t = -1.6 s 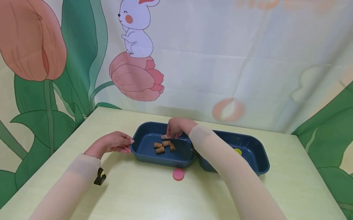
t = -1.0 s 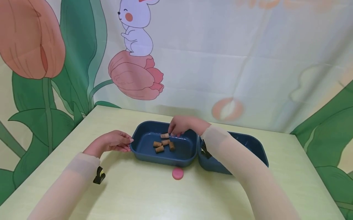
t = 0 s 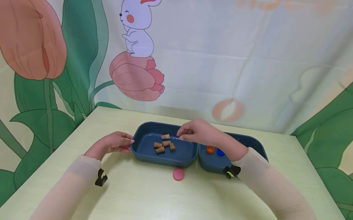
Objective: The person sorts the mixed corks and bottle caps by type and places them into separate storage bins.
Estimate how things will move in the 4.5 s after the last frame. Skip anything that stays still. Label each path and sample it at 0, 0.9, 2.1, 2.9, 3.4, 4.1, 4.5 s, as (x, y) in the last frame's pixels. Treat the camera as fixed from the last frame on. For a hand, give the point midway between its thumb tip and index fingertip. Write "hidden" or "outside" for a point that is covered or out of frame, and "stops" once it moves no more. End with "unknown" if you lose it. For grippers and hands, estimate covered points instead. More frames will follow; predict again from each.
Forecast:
right hand: (175, 135) (184, 159) (179, 168) (176, 168) (176, 170) stops

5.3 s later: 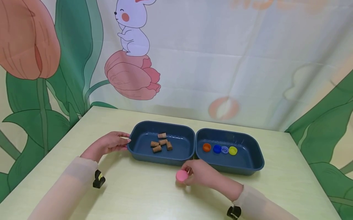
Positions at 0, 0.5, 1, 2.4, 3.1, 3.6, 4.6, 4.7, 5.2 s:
pink bottle cap: (182, 176) (192, 177) (209, 177) (234, 150) (234, 130) (232, 124) (224, 132) (223, 135) (218, 141)
right hand: (178, 170) (188, 172) (203, 172) (225, 149) (225, 129) (223, 123) (216, 130) (215, 132) (211, 138)

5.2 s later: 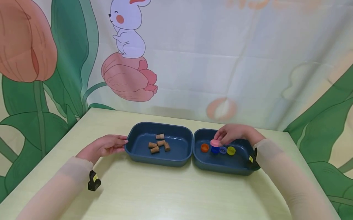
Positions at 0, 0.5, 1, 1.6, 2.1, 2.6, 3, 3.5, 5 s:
pink bottle cap: (216, 143) (214, 148) (213, 151) (211, 152) (212, 152) (212, 153) (211, 155) stops
right hand: (209, 140) (207, 144) (205, 147) (205, 148) (204, 147) (205, 147) (204, 148) (206, 144) (220, 152)

